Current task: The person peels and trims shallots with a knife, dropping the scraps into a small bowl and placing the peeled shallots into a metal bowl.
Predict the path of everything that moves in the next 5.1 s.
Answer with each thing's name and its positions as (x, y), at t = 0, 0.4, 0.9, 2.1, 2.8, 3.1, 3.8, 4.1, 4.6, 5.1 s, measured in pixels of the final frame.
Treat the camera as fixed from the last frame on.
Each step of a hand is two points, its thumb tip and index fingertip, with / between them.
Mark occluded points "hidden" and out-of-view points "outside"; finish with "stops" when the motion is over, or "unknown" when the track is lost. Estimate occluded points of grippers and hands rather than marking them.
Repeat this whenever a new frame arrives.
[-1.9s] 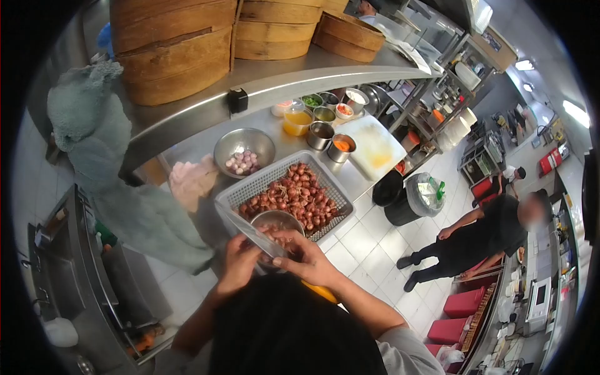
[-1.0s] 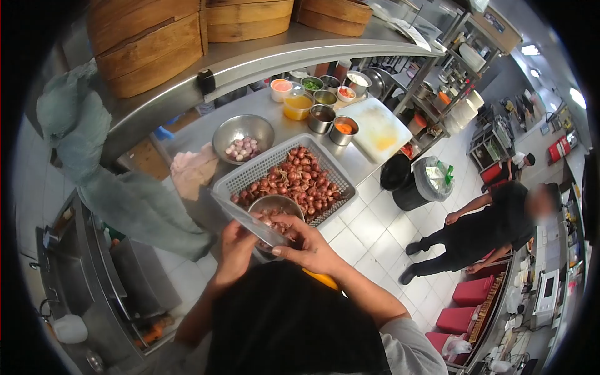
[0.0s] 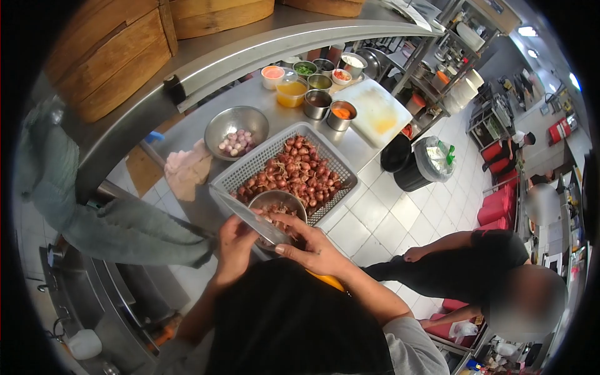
knife with yellow-orange handle: (280, 240) (283, 234) (281, 237) (281, 239) (282, 241) (285, 239) (283, 243) (296, 236) (281, 240) (299, 238)
small red-purple shallot: (260, 230) (263, 220) (260, 212) (261, 215) (269, 221) (264, 226) (262, 217) (267, 227) (261, 217) (263, 222)
right hand: (279, 251)/(275, 217) (284, 245)/(277, 217) (282, 248)/(279, 214) (282, 250)/(279, 218) (283, 253)/(281, 218) (287, 249)/(281, 221) (284, 254)/(281, 222) (292, 239)/(286, 216) (282, 250)/(277, 218) (295, 235)/(292, 211)

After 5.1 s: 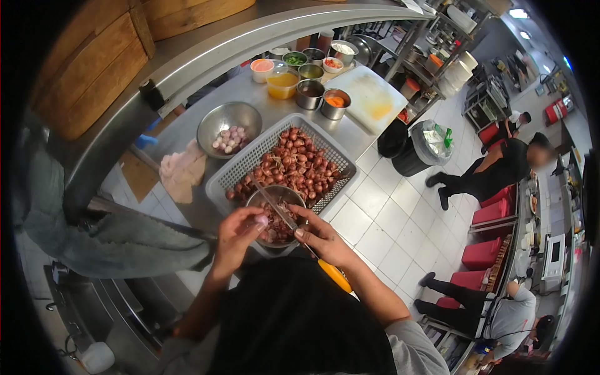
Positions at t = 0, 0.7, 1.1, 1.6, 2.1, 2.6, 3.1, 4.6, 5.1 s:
knife with yellow-orange handle: (300, 234) (284, 244) (291, 240) (301, 239) (312, 244) (320, 245) (329, 253) (279, 235) (277, 235)
small red-purple shallot: (262, 220) (270, 223) (271, 228) (260, 223) (266, 215) (236, 130) hidden hidden hidden
small red-purple shallot: hidden hidden hidden hidden hidden hidden hidden (267, 219) (262, 235)
left hand: (261, 224)/(261, 211) (269, 234)/(267, 215) (272, 234)/(271, 219) (261, 226)/(264, 222) (265, 219)/(269, 213) (240, 128)/(236, 125) (280, 182)/(280, 177) (264, 223)/(265, 210) (270, 235)/(270, 224)
right hand: (296, 232)/(291, 206) (285, 257)/(281, 222) (292, 244)/(287, 218) (297, 234)/(290, 214) (305, 231)/(297, 218) (316, 234)/(307, 224) (325, 237)/(315, 224) (282, 248)/(279, 219) (277, 245)/(282, 227)

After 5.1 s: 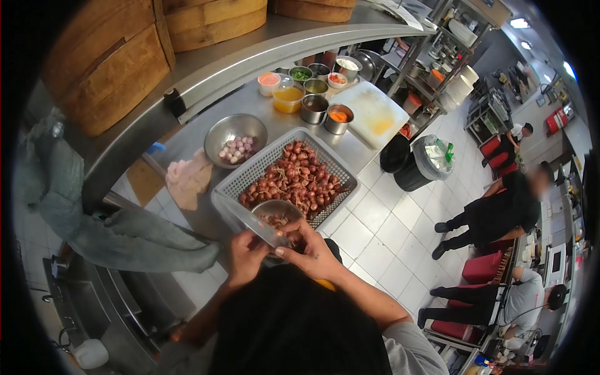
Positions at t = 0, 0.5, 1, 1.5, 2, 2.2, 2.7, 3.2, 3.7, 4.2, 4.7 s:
knife with yellow-orange handle: (278, 242) (301, 249) (307, 247) (287, 245) (280, 241) (282, 242) (282, 249) (308, 263) (302, 229) (305, 249) (290, 244)
small red-purple shallot: (264, 242) (281, 234) (280, 235) (271, 232) (268, 238) (269, 239) (268, 246) (281, 237) (266, 224) (269, 222) (273, 234)
left hand: (272, 241)/(273, 231) (277, 240)/(280, 228) (273, 237)/(276, 227) (267, 230)/(267, 216) (270, 234)/(269, 220) (273, 237)/(273, 226) (272, 246)/(271, 235) (279, 240)/(280, 230) (264, 224)/(264, 215) (260, 224)/(266, 215) (269, 225)/(276, 214)
right hand: (278, 251)/(284, 234) (294, 233)/(293, 233) (301, 231)/(300, 231) (285, 249)/(284, 228) (280, 249)/(284, 229) (280, 248)/(287, 232) (279, 248)/(284, 238) (293, 241)/(296, 241) (299, 218)/(298, 219) (295, 233)/(290, 224) (287, 248)/(283, 222)

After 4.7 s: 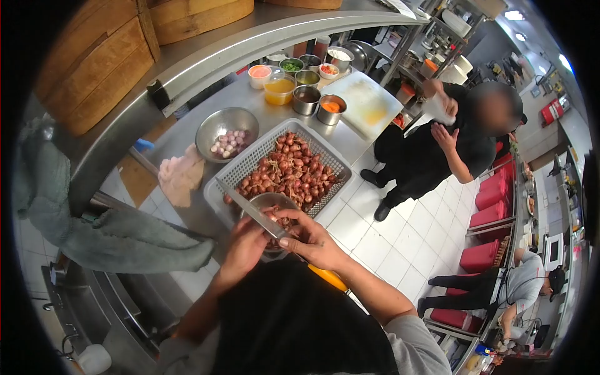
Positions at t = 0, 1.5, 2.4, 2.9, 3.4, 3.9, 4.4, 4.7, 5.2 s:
knife with yellow-orange handle: (285, 237) (282, 236) (291, 237) (289, 244) (289, 246) (292, 244) (294, 244) stops
right hand: (282, 242)/(278, 216) (284, 247)/(281, 226) (292, 234)/(283, 215) (287, 242)/(280, 217) (287, 244)/(277, 218) (290, 243)/(280, 215) (292, 240)/(278, 219) (294, 234)/(280, 217) (290, 232)/(281, 213)

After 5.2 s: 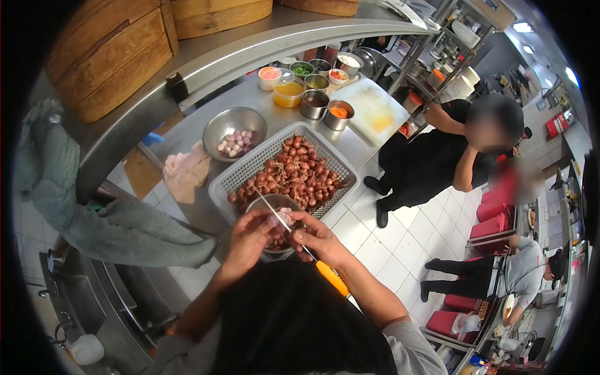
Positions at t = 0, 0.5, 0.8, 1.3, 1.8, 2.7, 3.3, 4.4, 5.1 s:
knife with yellow-orange handle: (301, 244) (295, 244) (300, 243) (300, 239) (303, 241) (324, 247) (287, 231) (303, 238) (298, 243)
small red-purple shallot: (276, 218) (273, 221) (272, 221) (272, 218) (225, 183) hidden hidden hidden hidden
small red-purple shallot: hidden hidden hidden hidden hidden hidden (269, 219) (280, 223) (268, 216)
left hand: (271, 220)/(273, 211) (267, 225)/(270, 213) (266, 225)/(271, 214) (266, 222)/(271, 212) (226, 181)/(224, 176) (264, 177)/(263, 174) (270, 219)/(269, 201) (274, 223)/(279, 208) (262, 220)/(263, 207)
right hand: (295, 234)/(286, 214) (291, 235)/(281, 220) (294, 231)/(284, 215) (295, 227)/(287, 211) (297, 228)/(290, 214) (322, 232)/(314, 223) (286, 240)/(289, 210) (300, 224)/(295, 220) (292, 235)/(293, 223)

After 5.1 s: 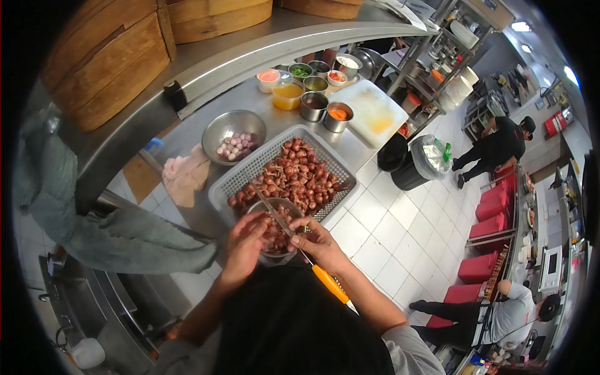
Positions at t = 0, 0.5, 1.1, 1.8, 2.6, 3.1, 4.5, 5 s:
knife with yellow-orange handle: (299, 247) (284, 245) (275, 244) (299, 238) (289, 249) (280, 247) (300, 247) (302, 237)
small red-purple shallot: (269, 221) (267, 241) (263, 246) (278, 237) (269, 237) (266, 241) (276, 233) (276, 230)
left hand: (263, 225)/(264, 211) (268, 234)/(265, 218) (275, 246)/(274, 231) (274, 236)/(271, 222) (264, 232)/(269, 219) (262, 233)/(268, 220) (272, 233)/(275, 222) (270, 230)/(272, 219)
right hand: (293, 240)/(294, 228) (284, 255)/(285, 226) (280, 256)/(289, 237) (302, 230)/(299, 233) (289, 249)/(287, 225) (281, 258)/(282, 228) (300, 240)/(288, 225) (304, 234)/(291, 221)

